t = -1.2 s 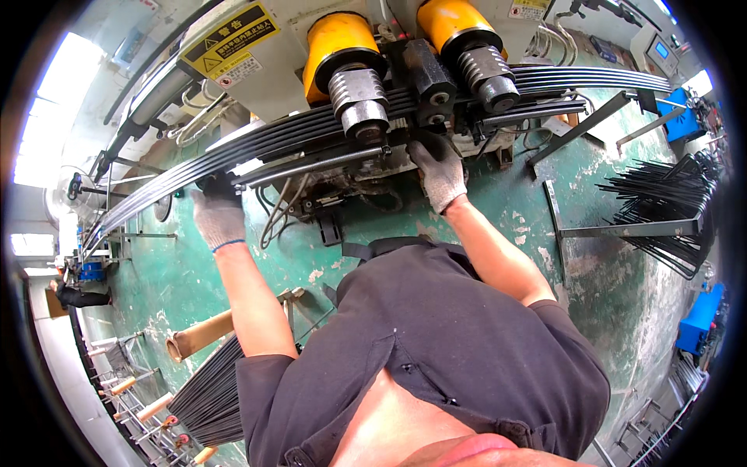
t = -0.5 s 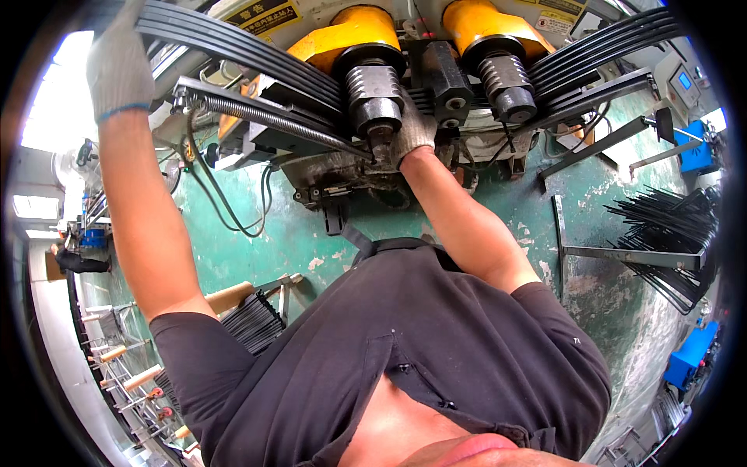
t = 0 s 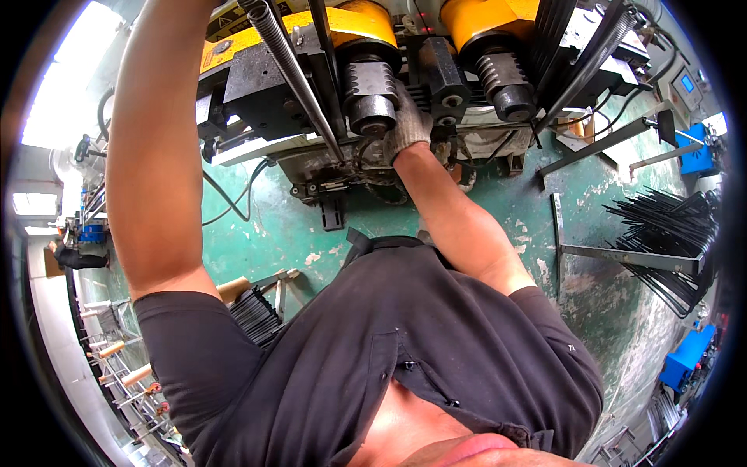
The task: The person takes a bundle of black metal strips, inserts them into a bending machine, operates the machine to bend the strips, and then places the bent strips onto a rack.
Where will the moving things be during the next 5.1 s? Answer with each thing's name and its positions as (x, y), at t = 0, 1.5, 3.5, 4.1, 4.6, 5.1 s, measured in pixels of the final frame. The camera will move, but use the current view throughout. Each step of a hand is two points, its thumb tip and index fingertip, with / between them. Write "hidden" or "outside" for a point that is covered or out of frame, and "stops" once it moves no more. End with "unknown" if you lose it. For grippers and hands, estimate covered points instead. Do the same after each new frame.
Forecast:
bundle of black metal strips: (414, 99) (417, 99) (458, 201) (272, 431) outside hidden
right hand: (400, 81)/(389, 89) (394, 90)/(388, 86) (425, 167)/(418, 157) (247, 354)/(248, 344) outside outside

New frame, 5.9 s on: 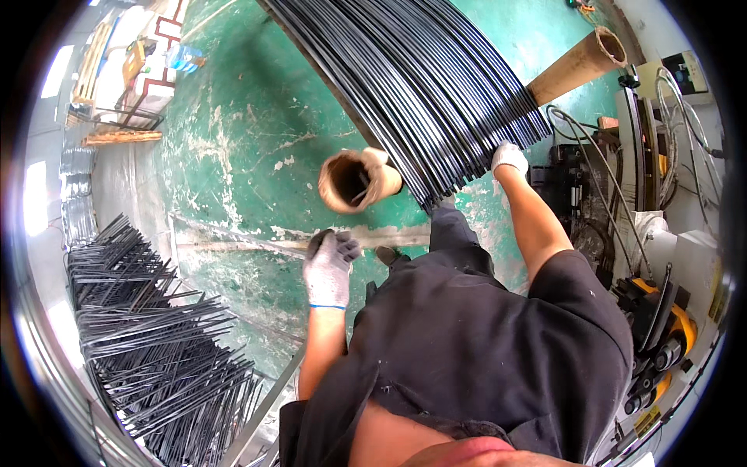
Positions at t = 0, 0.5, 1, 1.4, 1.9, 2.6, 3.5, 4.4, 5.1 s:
bundle of black metal strips: hidden hidden hidden hidden (428, 67) (433, 90) (593, 288) (662, 303) (651, 307)
left hand: (325, 238)/(330, 233) (362, 232)/(367, 226) (364, 214)/(363, 212) (377, 218)/(377, 217) (382, 219)/(383, 218) (438, 200)/(440, 204) (630, 242)/(635, 237) (691, 188)/(688, 198) (684, 216)/(683, 226)
right hand: (500, 153)/(506, 149) (511, 207)/(515, 205) (446, 128)/(464, 115) (457, 125)/(463, 122) (460, 126)/(468, 121) (502, 235)/(516, 235) (567, 383)/(571, 375) (635, 369)/(633, 366) (624, 341)/(621, 340)

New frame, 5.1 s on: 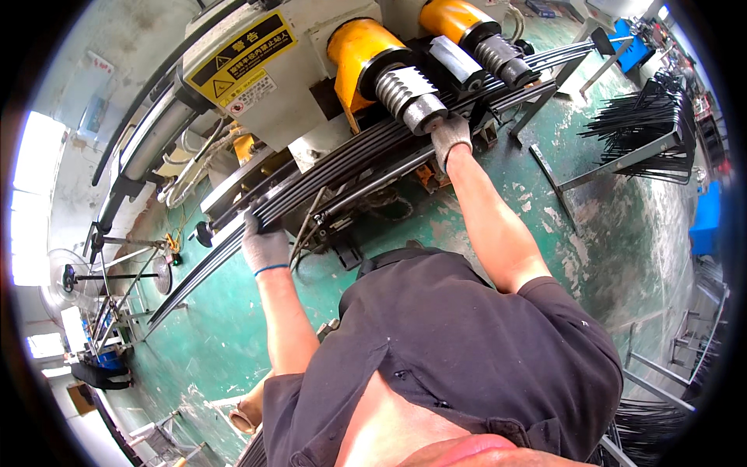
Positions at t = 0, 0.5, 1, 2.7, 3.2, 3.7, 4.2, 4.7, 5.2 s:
bundle of black metal strips: (373, 142) (360, 152) (351, 161) (322, 182) (379, 141) (379, 141) (379, 141) (379, 141) (425, 101)
left hand: (250, 211)/(258, 195) (227, 227)/(233, 212) (267, 207)/(279, 193) (167, 306)/(171, 291) (191, 321)/(197, 306) (341, 232)/(344, 223) (346, 217)/(344, 207) (310, 230)/(315, 216) (252, 224)/(256, 203)
right hand: (438, 127)/(438, 126) (451, 125)/(444, 133) (445, 143)/(440, 147) (456, 215)/(458, 218) (450, 216)/(451, 218) (481, 183)/(483, 189) (490, 207)/(492, 213) (482, 191)/(482, 192) (475, 121)/(472, 110)

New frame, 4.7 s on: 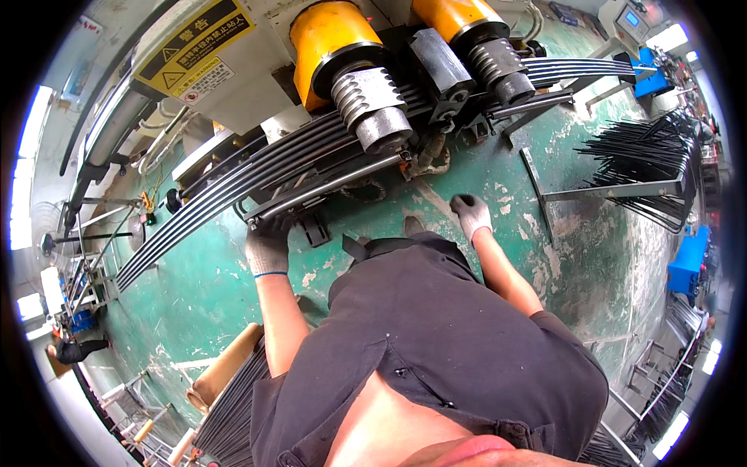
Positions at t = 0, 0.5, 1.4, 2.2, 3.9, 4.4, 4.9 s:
bundle of black metal strips: (373, 117) (394, 102) (399, 99) (400, 97) (384, 107) (380, 114) (399, 113)
left hand: (266, 222)/(273, 208) (204, 221)/(209, 198) unknown
right hand: (457, 199)/(456, 199) (457, 132)/(458, 118) (454, 68)/(450, 57) (454, 69)/(449, 62) (443, 83)/(438, 75) (445, 83)/(435, 77) (455, 82)/(441, 75)

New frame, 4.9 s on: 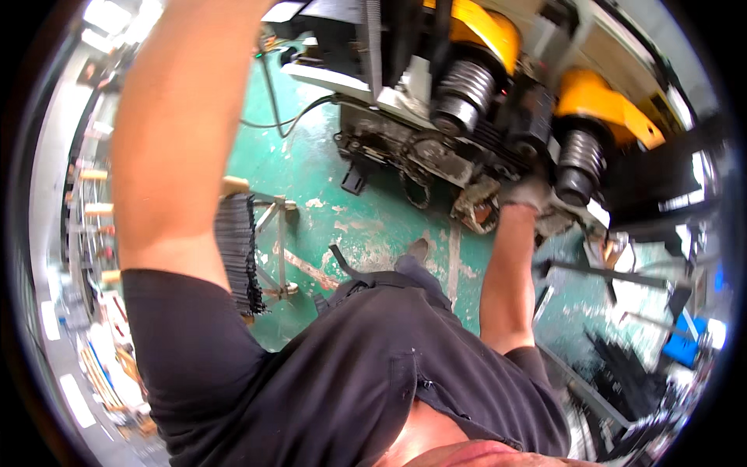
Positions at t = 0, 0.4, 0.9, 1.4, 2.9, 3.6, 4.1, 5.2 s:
bundle of black metal strips: (490, 146) (425, 284) (193, 350) (125, 422) hidden hidden hidden hidden
bundle of black metal strips: hidden hidden hidden hidden hidden (194, 261) (177, 269) (255, 285)
left hand: outside (116, 207)/(104, 194) (163, 422)/(162, 420) outside (161, 345)/(162, 345) (158, 340)/(156, 339) (189, 312)/(185, 308) (181, 267)/(181, 263)
right hand: (546, 161)/(542, 148) (515, 203)/(516, 194) (181, 243)/(188, 228) (79, 390)/(71, 377) (244, 283)/(241, 272) (231, 281)/(238, 271) (206, 279)/(216, 279) (494, 305)/(498, 299)

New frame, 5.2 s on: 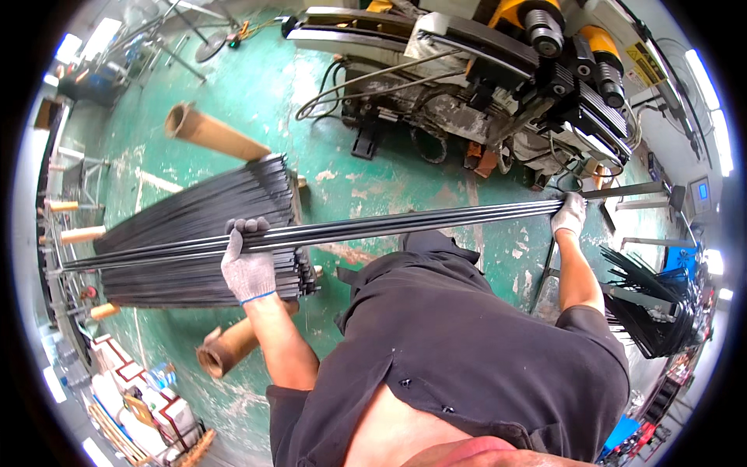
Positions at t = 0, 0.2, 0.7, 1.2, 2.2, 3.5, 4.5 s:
bundle of black metal strips: (350, 229) (388, 170) (456, 83) (469, 41) (480, 49) (440, 35) (493, 84)
left hand: (235, 230)/(234, 224) (302, 152)/(305, 143) (293, 26)/(305, 21) (375, 1)/(386, 5) (333, 2)/outside (317, 1)/outside (214, 25)/(232, 22)
right hand: (564, 203)/(566, 198) (544, 181)/(531, 168) (579, 141)/(575, 139) (542, 80)/(538, 78) (542, 91)/(535, 95) (511, 149)/(508, 150) (486, 169)/(484, 173)

